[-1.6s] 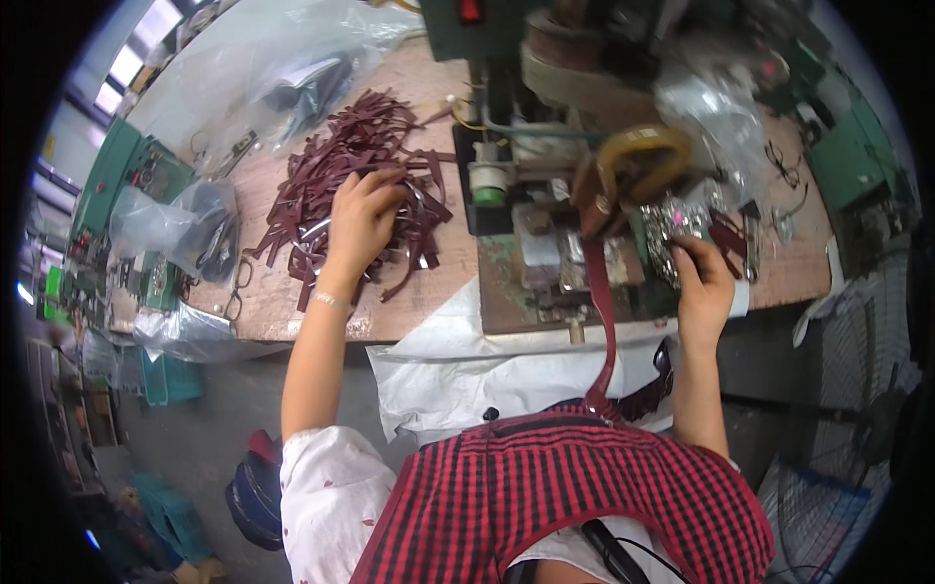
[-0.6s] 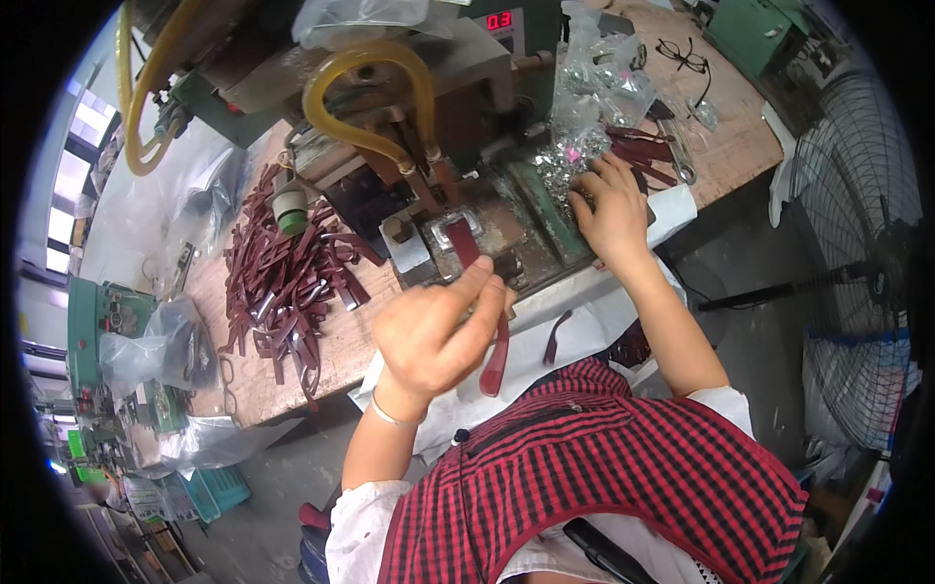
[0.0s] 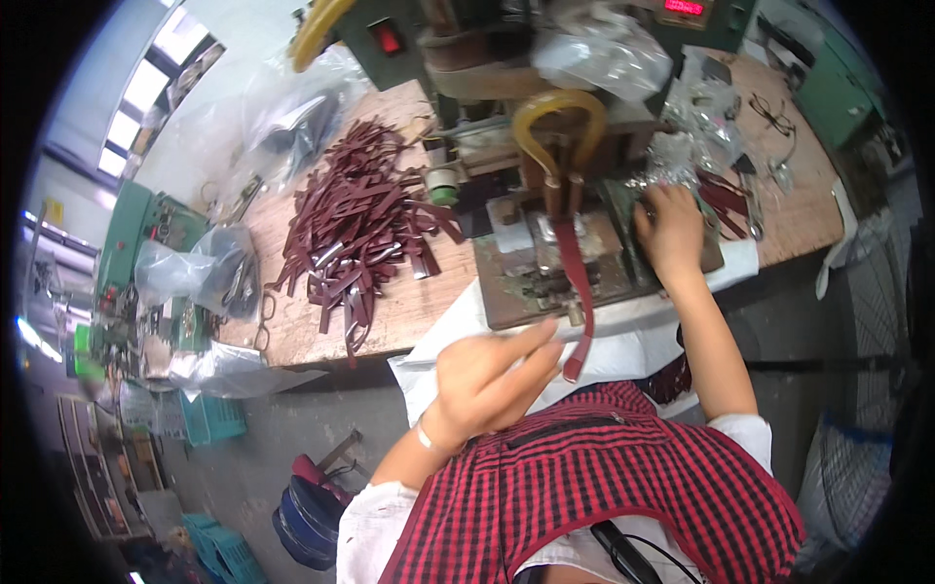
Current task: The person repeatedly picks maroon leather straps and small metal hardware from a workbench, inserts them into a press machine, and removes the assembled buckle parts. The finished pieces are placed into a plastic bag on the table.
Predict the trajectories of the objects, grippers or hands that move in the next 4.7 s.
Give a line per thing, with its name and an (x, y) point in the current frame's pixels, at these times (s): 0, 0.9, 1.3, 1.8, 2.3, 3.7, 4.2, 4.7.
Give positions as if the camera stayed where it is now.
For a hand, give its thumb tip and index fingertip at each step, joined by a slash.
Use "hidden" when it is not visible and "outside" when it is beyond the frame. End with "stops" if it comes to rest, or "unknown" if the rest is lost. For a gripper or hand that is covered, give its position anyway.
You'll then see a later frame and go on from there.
maroon strap: (580, 289) (580, 289) (587, 287) (649, 348) hidden hidden hidden hidden
maroon strap: hidden hidden (384, 230) (419, 249) (558, 310) (608, 291) (569, 295) (645, 333)
maroon strap: hidden hidden hidden hidden hidden hidden (405, 305) (570, 308)
left hand: (541, 361)/(553, 347) (414, 215)/(408, 223) (384, 227)/(385, 216) (461, 242)/(449, 225) (580, 293)/(592, 288) (348, 315)/(338, 314) (393, 291)/(395, 280) (569, 299)/(570, 285)
right hand: (644, 209)/(649, 200) (646, 228)/(643, 200) (569, 210)/(580, 171) (569, 220)/(575, 170) (661, 217)/(666, 204) (704, 236)/(703, 222) (572, 213)/(580, 179) (652, 223)/(662, 202)

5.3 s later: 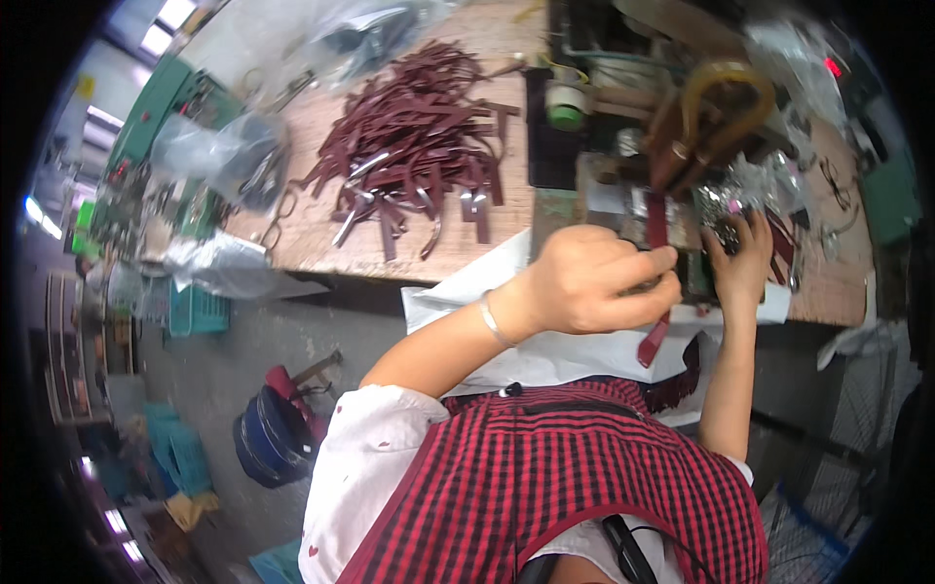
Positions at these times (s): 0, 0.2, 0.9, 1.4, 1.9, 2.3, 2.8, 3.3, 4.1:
maroon strap: (659, 270) (648, 349) stops
maroon strap: hidden hidden hidden (470, 221) (639, 236) (638, 290) (647, 279) (647, 279) (646, 262)
left hand: (650, 290)/(661, 284) (621, 317)/(633, 303) (385, 212)/(375, 226) (462, 179)/(469, 167) (635, 287)/(627, 268) (663, 272)/(669, 261) (556, 259)/(555, 249) (471, 205)/(456, 204) (538, 212)/(537, 196)
right hand: (715, 230)/(731, 220) (723, 231)/(733, 222) (748, 260)/(750, 261) (668, 192)/(674, 175) (670, 222)/(693, 171) (715, 235)/(723, 226) (770, 246)/(768, 234) (732, 245)/(735, 236) (652, 193)/(668, 157)

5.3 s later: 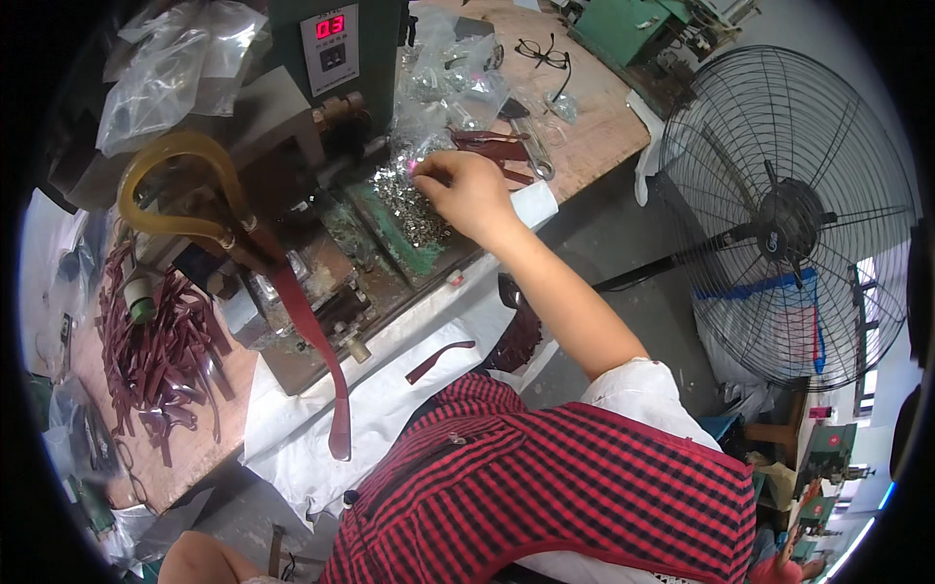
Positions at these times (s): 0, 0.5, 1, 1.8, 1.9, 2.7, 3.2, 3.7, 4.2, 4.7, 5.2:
maroon strap: hidden hidden (222, 374) (333, 349) (330, 349) (321, 345) (321, 345) hidden hidden hidden hidden
maroon strap: hidden hidden hidden hidden hidden hidden (201, 355) (222, 344) (322, 346) stops
right hand: (422, 179)/(424, 170) (402, 197)/(397, 185) (295, 244)/(296, 206) (418, 196)/(418, 186) (401, 199)/(395, 185) (417, 181)/(421, 168) (324, 227)/(315, 210) (289, 264)/(283, 190) (423, 202)/(426, 190) (467, 170)/(463, 166) (462, 201)/(461, 189)

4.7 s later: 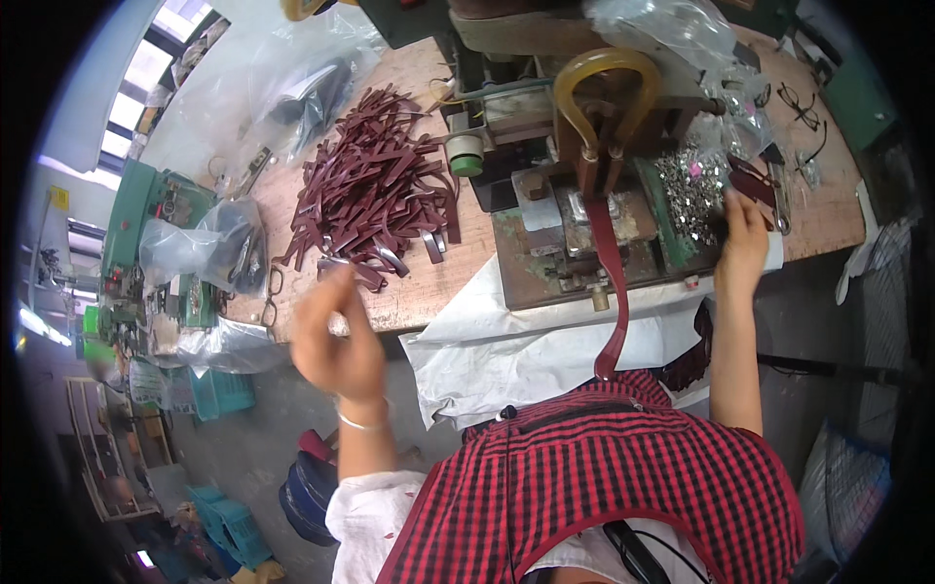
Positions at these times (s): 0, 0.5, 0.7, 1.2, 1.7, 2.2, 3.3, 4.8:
maroon strap: (614, 277) (614, 277) (614, 277) (623, 272) (702, 323) hidden hidden hidden
maroon strap: hidden hidden (354, 214) (422, 204) (520, 258) (562, 295) (626, 272) hidden
left hand: (365, 280)/(368, 269) (380, 232)/(383, 215) (375, 220)/(379, 201) (407, 226)/(414, 198) (569, 299)/(598, 257) (620, 317)/(631, 283) (389, 271)/(386, 261) (577, 299)/(571, 283)
right hand: (729, 191)/(725, 185) (720, 216)/(722, 206) (700, 217)/(700, 201) (593, 185)/(600, 151) (711, 252)/(722, 235) (693, 223)/(696, 217) (708, 193)/(710, 180) (624, 216)/(629, 161)

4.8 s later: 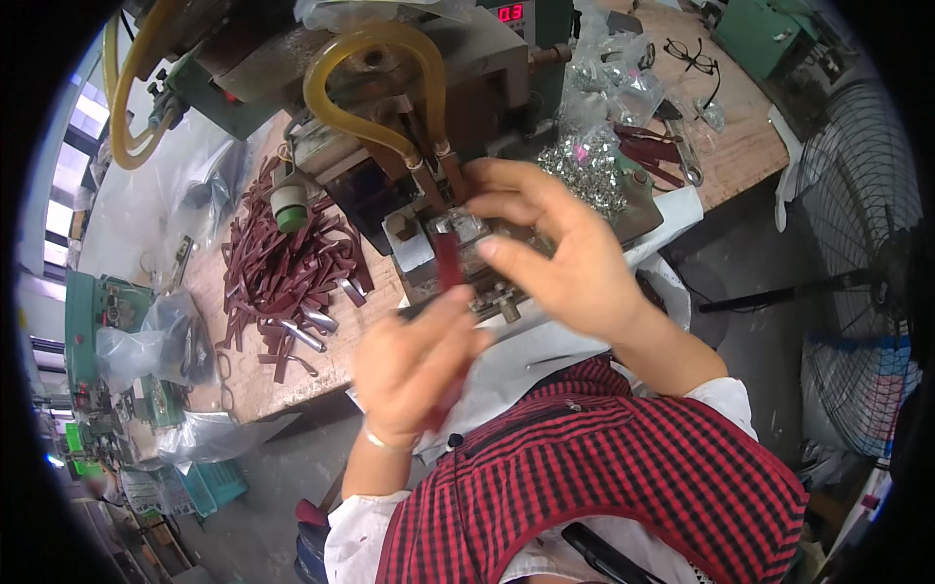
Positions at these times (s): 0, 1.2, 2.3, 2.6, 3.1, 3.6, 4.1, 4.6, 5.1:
maroon strap: (450, 314) (528, 276) (528, 276) (528, 276) hidden hidden hidden hidden hidden
maroon strap: hidden hidden (439, 292) (492, 304) (493, 296) (493, 296) (493, 296) hidden hidden
maroon strap: hidden hidden hidden hidden hidden hidden (298, 360) (281, 342) (489, 304)
left hand: (474, 323)/(458, 311) (294, 369)/(294, 358) (459, 318)/(439, 308) (509, 294)/(505, 292) (423, 296)/(388, 276) (270, 299)/(255, 292) (307, 351)/(296, 350) (297, 325)/(297, 313) (506, 293)/(505, 286)
right hand: (497, 230)/(491, 174) (581, 164)/(582, 153) (474, 221)/(465, 176) (586, 198)/(590, 176) (599, 176)/(601, 171) (643, 193)/(640, 181) (487, 198)/(487, 163) (469, 228)/(469, 172) (587, 180)/(591, 168)

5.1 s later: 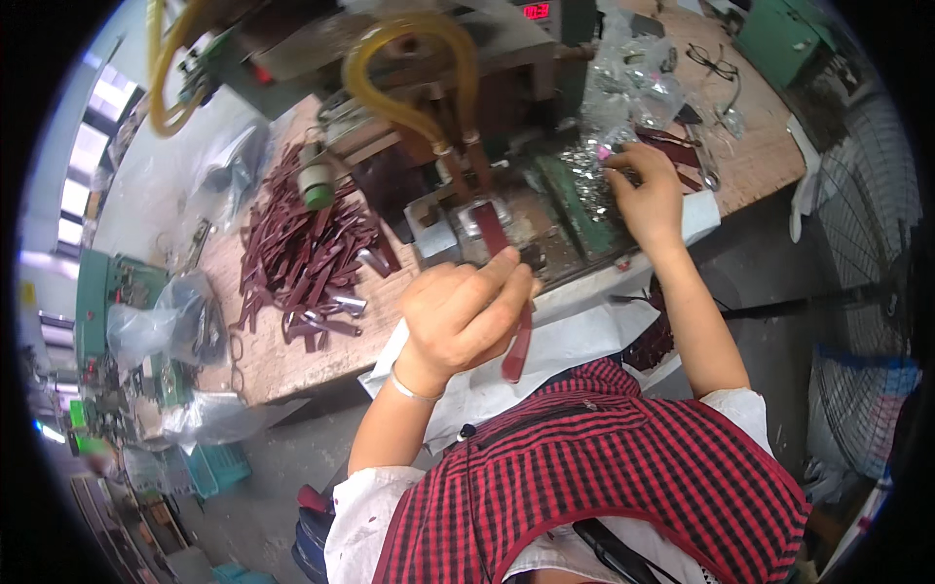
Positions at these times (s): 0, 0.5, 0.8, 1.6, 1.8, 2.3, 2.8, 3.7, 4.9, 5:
maroon strap: hidden hidden hidden (325, 243) (349, 245) (504, 295) (514, 283) (644, 290) stops
left hand: (529, 281)/(529, 273) (460, 295)/(447, 282) (373, 230)/(341, 213) (315, 236)/(304, 219) (331, 252)/(345, 237) (508, 281)/(512, 278) (516, 265)/(518, 265) (268, 297)/(262, 284) (512, 264)/(518, 255) (517, 269)/(524, 262)
right hand: (611, 178)/(616, 166) (625, 171)/(621, 161) (596, 170)/(594, 161) (510, 193)/(510, 165) (498, 200)/(500, 163) (618, 196)/(623, 179) (570, 157)/(572, 152) (649, 197)/(651, 186) (601, 193)/(606, 171) (606, 193)/(610, 175)

